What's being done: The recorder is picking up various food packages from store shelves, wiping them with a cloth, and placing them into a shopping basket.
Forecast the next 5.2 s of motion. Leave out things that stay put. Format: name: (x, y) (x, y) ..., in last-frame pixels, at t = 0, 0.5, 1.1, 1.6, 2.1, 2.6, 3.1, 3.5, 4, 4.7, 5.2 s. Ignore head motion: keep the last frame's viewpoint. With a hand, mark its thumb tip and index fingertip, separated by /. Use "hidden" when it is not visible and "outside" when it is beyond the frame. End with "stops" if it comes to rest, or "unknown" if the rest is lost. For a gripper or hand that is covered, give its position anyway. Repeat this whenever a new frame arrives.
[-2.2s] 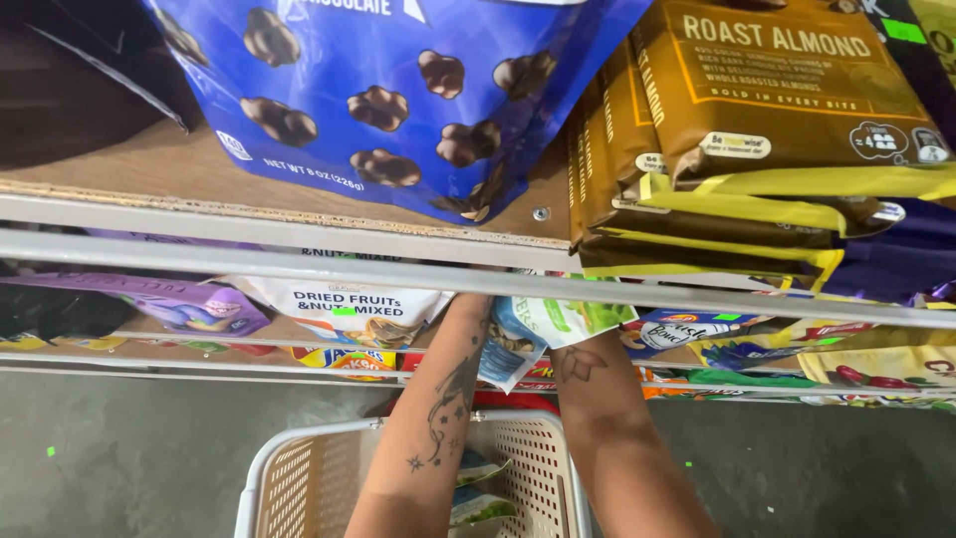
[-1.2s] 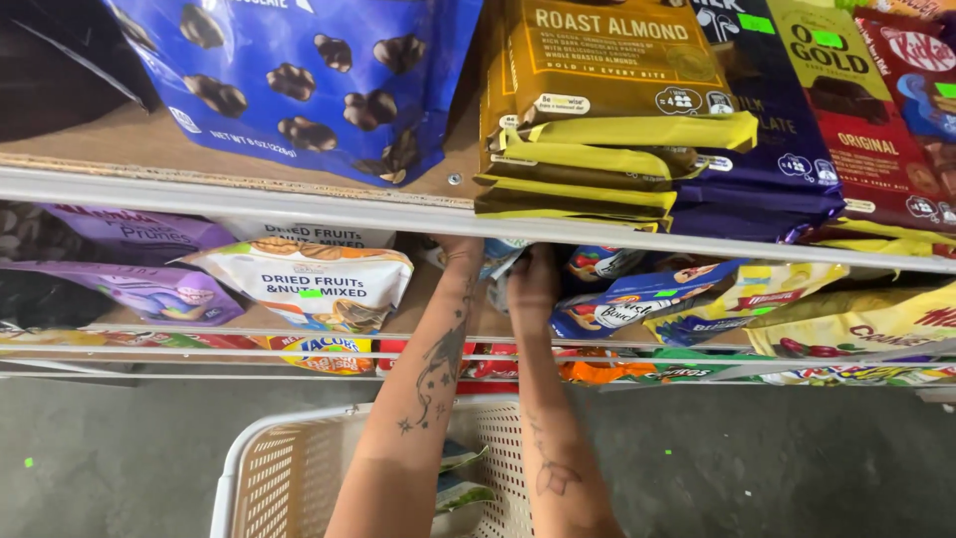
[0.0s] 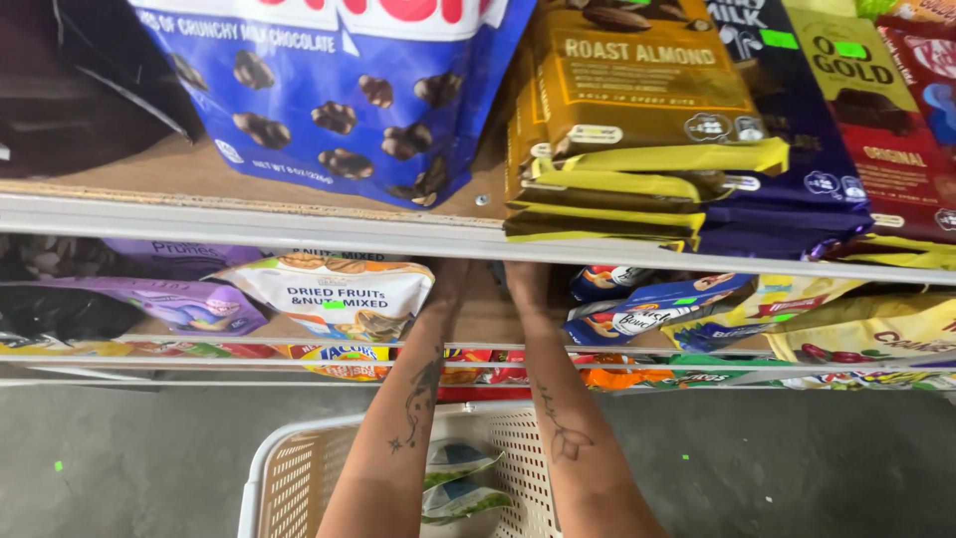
Sungrains salad topper pouch: (497, 271) hidden hidden hidden (473, 213) stops
Sungrains salad topper pouch: (460, 460) (460, 460) (462, 441) (463, 429) (460, 445) (483, 529) (498, 405) (531, 389) (484, 380) (502, 446) (475, 408)
gray wiping cloth: hidden hidden (537, 314) (540, 447) (530, 462) (620, 476) (530, 488) (507, 422) (588, 357) (485, 451) (550, 379)
left hand: (486, 237)/(477, 218) (503, 189)/(483, 162) (510, 328)/(480, 276) (437, 448)/(438, 444) (409, 437)/(409, 426) (439, 500)/(444, 431) (436, 412)/(459, 410) (457, 412)/(455, 407) (414, 388)/(432, 419) (447, 459)/(450, 436) (406, 387)/(438, 395)
right hand: (506, 239)/(516, 228) (509, 228)/(515, 227) (518, 319)/(525, 295) (498, 433)/(490, 428) (519, 427)/(523, 424) (604, 393)/(598, 386) outside/(540, 483) (453, 494)/(479, 423) (538, 403)/(540, 370) (448, 492)/(469, 429) (535, 413)/(532, 380)

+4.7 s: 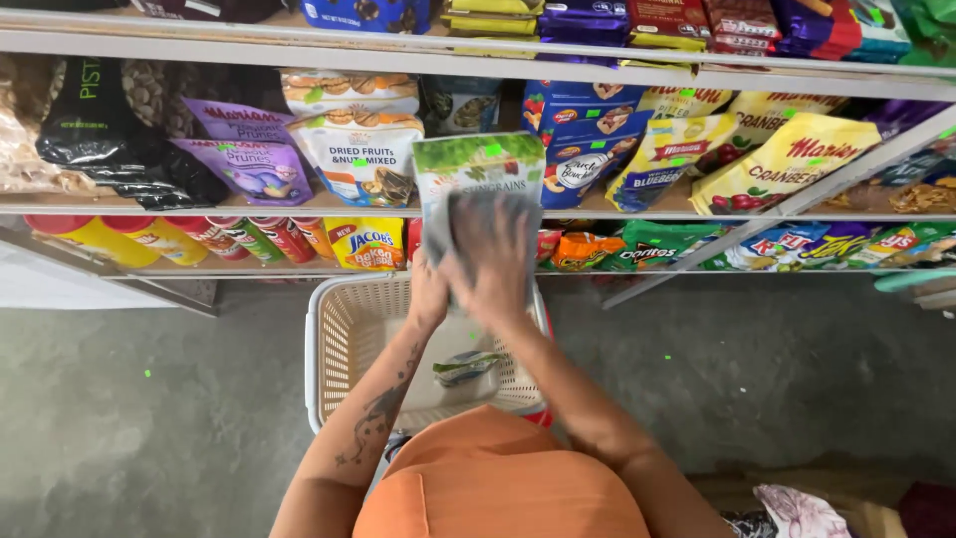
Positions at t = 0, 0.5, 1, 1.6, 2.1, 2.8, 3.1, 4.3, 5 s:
Sungrains salad topper pouch: (475, 202) (465, 225) (499, 231) (460, 240) (473, 232) (503, 223) (502, 178) (480, 121) (467, 102)
gray wiping cloth: (471, 236) (520, 220) (525, 314) (455, 306) (452, 293) (513, 261) (515, 213) (485, 176) (494, 242)
left hand: (446, 239)/(449, 242) (419, 230)/(442, 241) (510, 276)/(468, 216) (429, 255)/(466, 240) (438, 247)/(477, 235) (489, 262)/(466, 217) (489, 228)/(442, 192) (477, 132)/(423, 113) (465, 234)/(450, 198)
right hand: (449, 267)/(459, 219) (510, 243)/(508, 225) (534, 278)/(513, 271) (471, 300)/(474, 258) (465, 291)/(480, 237) (516, 256)/(524, 239) (522, 204)/(529, 193) (494, 142)/(503, 135) (501, 238)/(506, 222)

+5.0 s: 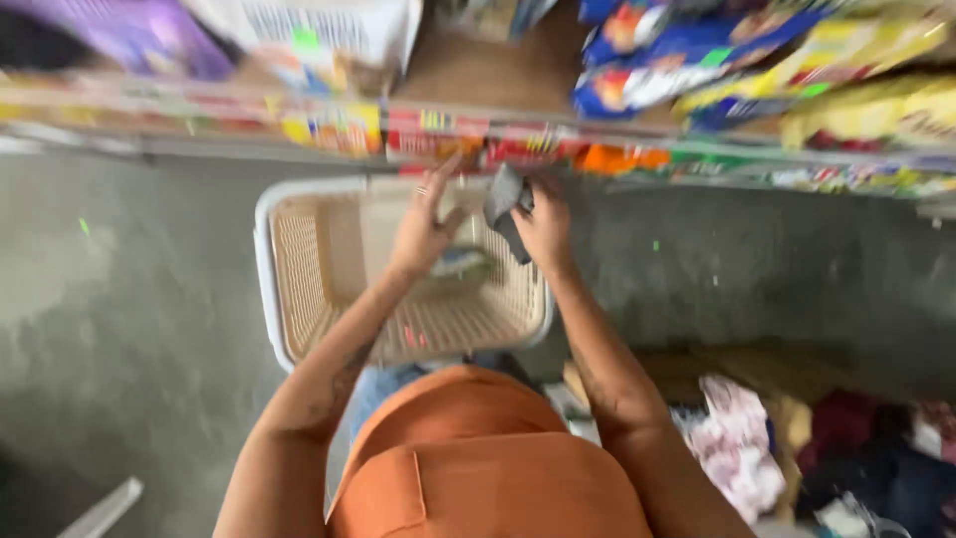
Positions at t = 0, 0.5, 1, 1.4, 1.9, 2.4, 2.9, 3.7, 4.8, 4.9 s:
Sungrains salad topper pouch: (459, 265) (464, 295) (461, 293) (455, 265) (424, 220) (454, 204) (470, 199) (422, 189) (445, 208) (451, 211)
gray wiping cloth: (506, 206) (490, 303) (469, 294) (483, 283) (429, 332) (513, 397) (534, 352) (490, 365) (428, 425) (436, 432)
left hand: (470, 207)/(452, 153) (438, 308)/(440, 297) (455, 298)/(456, 287) (437, 280)/(442, 271) (337, 342)/(324, 311) (406, 394)/(416, 330) (436, 330)/(453, 306) (377, 316)/(405, 305) (332, 327)/(285, 247) (384, 366)/(318, 266)
right hand: (516, 202)/(527, 181) (497, 300)/(490, 287) (485, 295)/(479, 285) (491, 279)/(477, 251) (464, 314)/(423, 299) (520, 373)/(585, 351) (492, 354)/(543, 311) (451, 376)/(485, 318) (355, 326)/(368, 283) (362, 335)/(369, 292)

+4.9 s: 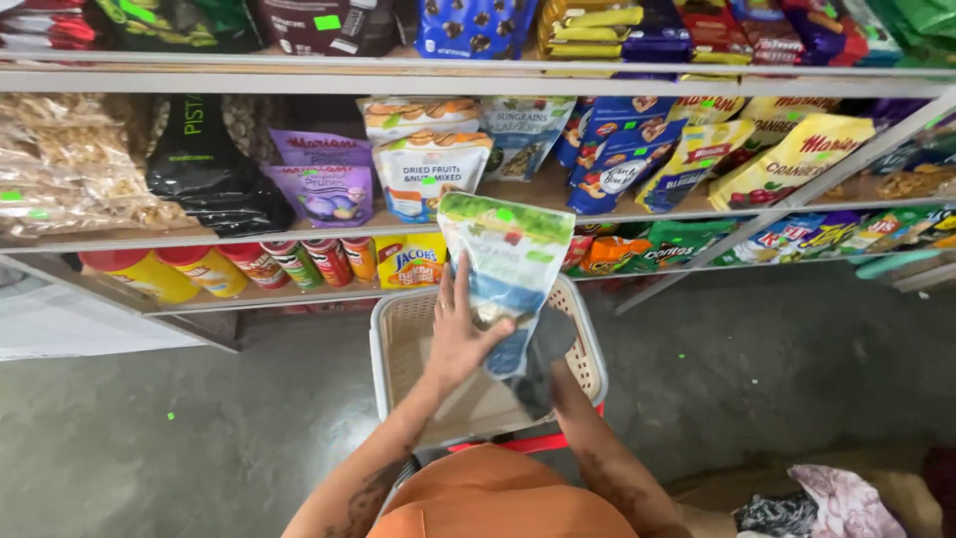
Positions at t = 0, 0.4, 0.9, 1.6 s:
Sungrains salad topper pouch: (502, 278) (505, 285) (514, 289) (548, 180)
gray wiping cloth: (541, 363) (549, 248) (560, 285) (563, 270)
left hand: (501, 309)/(454, 254) (476, 276)/(514, 269) (496, 284)/(525, 276) (547, 195)/(498, 164)
right hand: (480, 303)/(487, 262) (516, 243)/(532, 203) (565, 259)/(557, 231) (562, 214)/(570, 207)

